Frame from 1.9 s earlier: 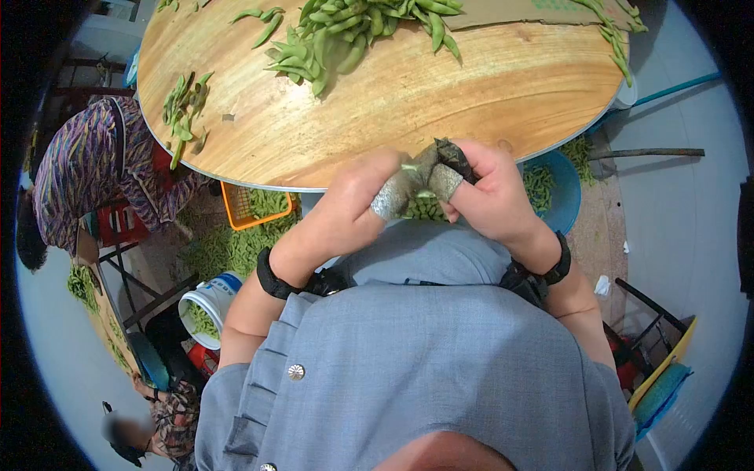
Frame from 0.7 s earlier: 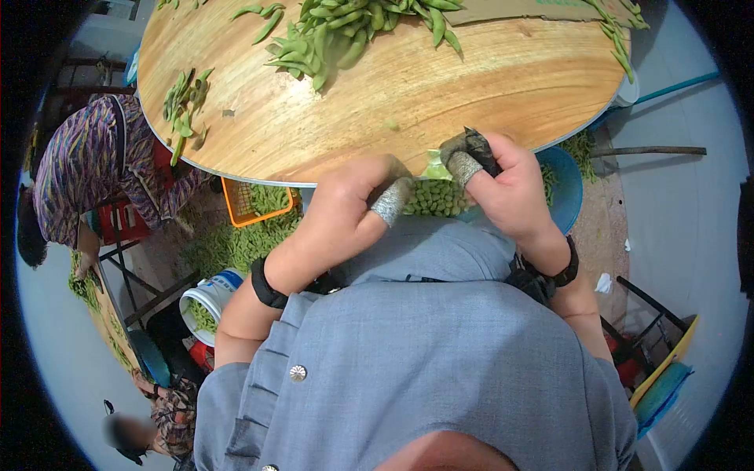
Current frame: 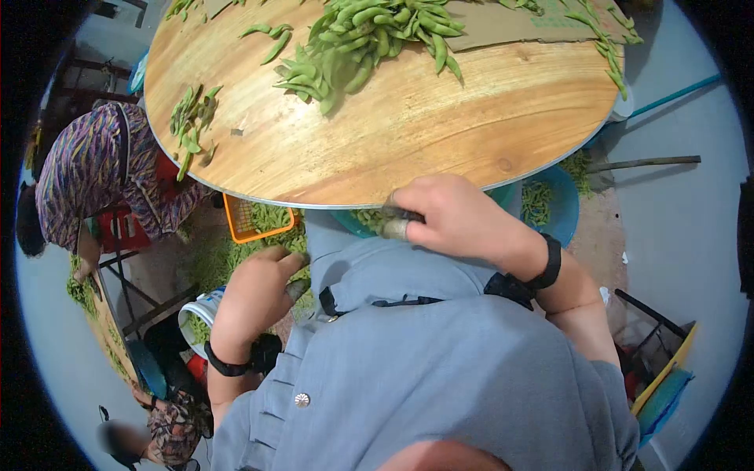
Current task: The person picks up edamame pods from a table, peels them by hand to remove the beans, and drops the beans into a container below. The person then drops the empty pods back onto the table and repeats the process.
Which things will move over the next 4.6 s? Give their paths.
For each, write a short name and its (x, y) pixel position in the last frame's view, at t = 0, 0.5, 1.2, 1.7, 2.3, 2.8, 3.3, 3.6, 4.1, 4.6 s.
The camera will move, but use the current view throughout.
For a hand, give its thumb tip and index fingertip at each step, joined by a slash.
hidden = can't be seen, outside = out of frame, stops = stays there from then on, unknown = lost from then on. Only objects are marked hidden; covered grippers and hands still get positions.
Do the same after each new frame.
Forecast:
small black-handled knife: (405, 214) (470, 76) (446, 162) (444, 172) (434, 170) (432, 176) (446, 172) (445, 196) (461, 77) (445, 162)
green edamame pod: (454, 67) (458, 81) (404, 165) (386, 157) (399, 162) (402, 163) (415, 190) (363, 220) hidden hidden
green edamame pod: (439, 52) (439, 52) (439, 52) (439, 52) (439, 52) (439, 52) (439, 52) (439, 52) (431, 78) (406, 148)
left hand: (283, 289)/(298, 264) (427, 389)/(457, 286) (403, 171)/(419, 159) (384, 170)/(396, 168) (391, 180)/(396, 165) (377, 185)/(393, 160) (395, 213)/(409, 204) (345, 246)/(355, 228) (367, 198)/(372, 180) (402, 167)/(412, 158)
right hand: (406, 215)/(406, 205) (462, 88)/(477, 82) (425, 177)/(424, 151) (446, 193)/(419, 164) (434, 188)/(399, 148) (432, 196)/(400, 161) (428, 189)/(422, 169) (437, 210)/(441, 195) (441, 95)/(457, 85) (443, 184)/(424, 153)

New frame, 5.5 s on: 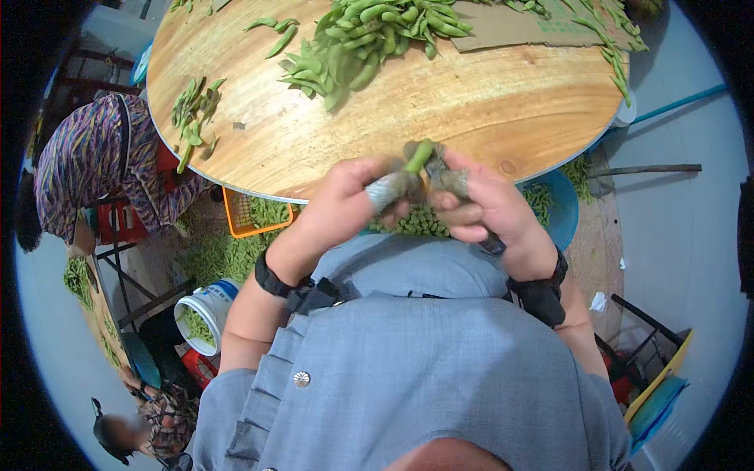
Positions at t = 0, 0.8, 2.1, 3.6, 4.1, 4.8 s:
small black-handled knife: (469, 212) (451, 165) (451, 219) (442, 174) (449, 205) (458, 164)
green edamame pod: (418, 159) (415, 172) (405, 228) hidden hidden hidden
green edamame pod: (365, 73) (365, 73) (365, 73) (414, 153) (415, 162) (416, 187)
left hand: (407, 189)/(414, 185) (399, 191)/(411, 192) (373, 240)/(383, 233) (396, 181)/(397, 169) (391, 183)/(390, 163) (387, 181)/(422, 201)
right hand: (445, 179)/(413, 159) (438, 179)/(434, 153) (442, 241)/(441, 215) (433, 184)/(407, 155) (432, 188)/(403, 161) (436, 184)/(429, 185)

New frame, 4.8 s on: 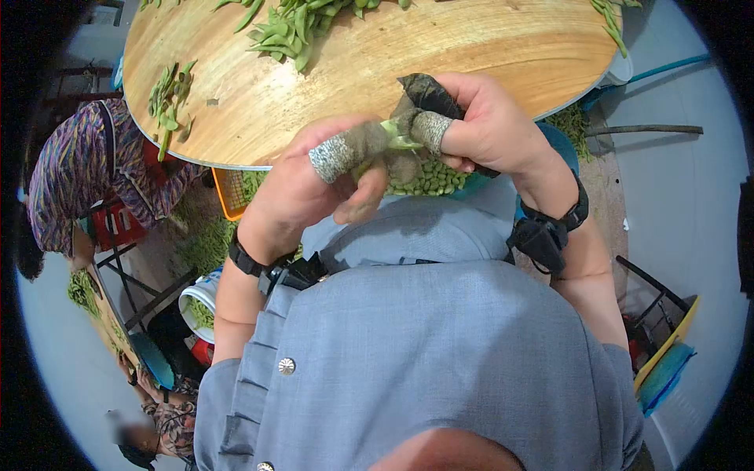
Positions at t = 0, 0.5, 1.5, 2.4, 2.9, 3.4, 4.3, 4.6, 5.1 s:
small black-handled knife: (436, 101) (447, 127) (456, 150) (433, 144) (421, 127) outside (414, 62) (428, 87) (424, 98)
green edamame pod: (397, 137) (411, 142) (399, 169) (415, 217) (289, 229) hidden hidden hidden hidden
green edamame pod: hidden hidden hidden hidden hidden hidden (323, 39) (364, 68) (383, 93)
left hand: (353, 123)/(398, 143) (390, 161)/(394, 154) (381, 143)/(398, 149) (387, 186)/(384, 189) (282, 222)/(280, 222) (307, 195)/(311, 186) (329, 63)/(345, 47) (355, 98)/(373, 85) (373, 117)/(391, 105)
right hand: (413, 125)/(406, 128) (418, 146)/(412, 144) (428, 163)/(415, 148) (404, 163)/(399, 162) (408, 146)/(402, 130) outside (382, 83)/(378, 63) (433, 109)/(401, 79) (435, 124)/(394, 87)

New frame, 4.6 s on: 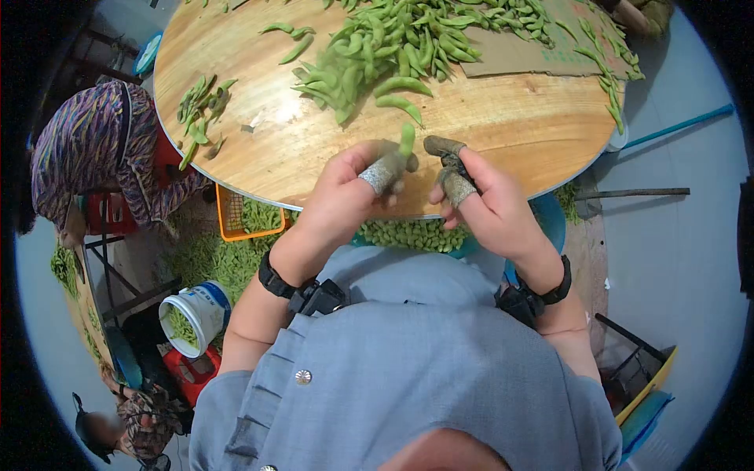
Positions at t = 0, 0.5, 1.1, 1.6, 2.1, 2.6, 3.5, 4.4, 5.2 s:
small black-handled knife: (457, 168) (451, 177) (447, 198) (457, 209) (452, 202) (438, 215) (446, 216) (440, 182) (464, 226)
green edamame pod: (406, 141) (418, 167) (412, 188) (420, 193) (416, 223) (416, 241) (368, 240) hidden hidden
green edamame pod: (402, 105) (402, 105) (402, 105) (402, 105) (402, 105) (402, 105) (402, 105) (403, 161) (411, 174)
left hand: (395, 167)/(411, 157) (407, 187)/(422, 177) (404, 205)/(408, 192) (405, 202)/(421, 209) (402, 229)/(414, 239) (406, 249)/(405, 249) (350, 252)/(348, 249) (394, 186)/(409, 182) (397, 197)/(410, 201)
right hand: (458, 188)/(435, 157) (458, 201)/(427, 162) (444, 211)/(412, 178) (457, 222)/(429, 190) (437, 227)/(435, 205) (425, 229)/(418, 230) (432, 235)/(438, 217) (434, 201)/(417, 176) (440, 190)/(408, 174)

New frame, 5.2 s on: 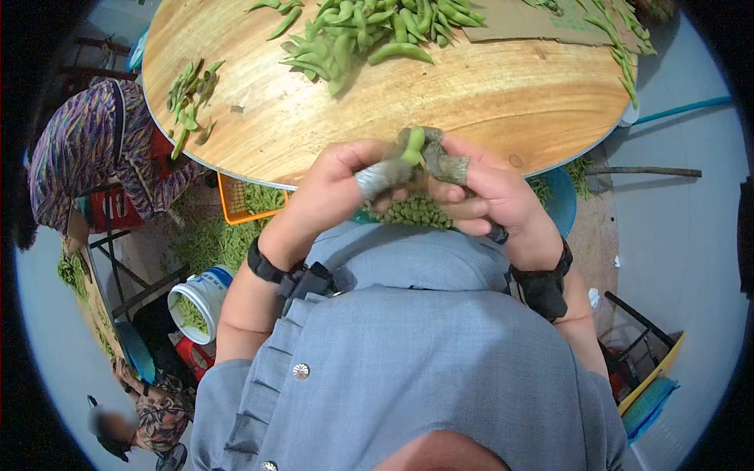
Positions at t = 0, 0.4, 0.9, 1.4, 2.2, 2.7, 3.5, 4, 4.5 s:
small black-handled knife: (474, 203) (469, 207) (450, 166) (449, 170) (445, 181) (426, 49) (439, 144) (454, 196) (458, 214)
green edamame pod: (413, 146) (416, 157) (422, 178) (422, 180) (422, 183) hidden hidden hidden hidden
green edamame pod: (401, 51) (401, 51) (401, 51) (401, 51) (401, 51) (394, 51) (405, 129) (408, 157) (413, 152)
left hand: (397, 171)/(412, 176) (400, 167)/(415, 171) (408, 204)/(425, 194) (402, 204)/(419, 194) (403, 209)/(412, 194) (312, 257)/(318, 241) (391, 166)/(408, 152) (396, 184)/(402, 171) (388, 182)/(396, 156)
right hand: (445, 163)/(408, 145) (457, 181)/(423, 152) (435, 183)/(455, 162) (437, 193)/(438, 162) (435, 203)/(443, 181) (421, 60)/(435, 49) (435, 163)/(413, 140) (432, 175)/(401, 153) (441, 183)/(406, 144)

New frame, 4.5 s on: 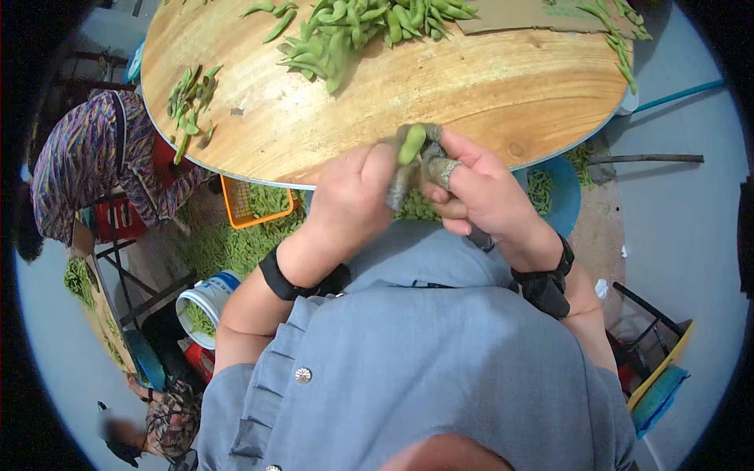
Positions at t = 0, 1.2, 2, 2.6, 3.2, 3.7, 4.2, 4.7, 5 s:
small black-handled knife: (459, 203) (456, 171) (469, 192) (476, 163) (445, 203) hidden hidden hidden hidden
green edamame pod: (412, 144) (417, 188) (414, 172) (416, 176) (361, 223) (369, 225) hidden hidden hidden
left hand: (389, 175)/(395, 148) (399, 212)/(420, 205) (392, 197)/(405, 183) (393, 191)/(401, 192) (334, 239)/(339, 237) (341, 237)/(352, 218) (357, 226)/(364, 213) (396, 210)/(407, 168) (388, 173)/(404, 146)
right hand: (441, 172)/(404, 136) (442, 190)/(449, 174) (451, 208)/(455, 181) (456, 156)/(460, 136) (446, 214)/(449, 197) (433, 335)/(413, 323) (455, 300)/(449, 279) (444, 217)/(455, 193) (419, 181)/(424, 152)

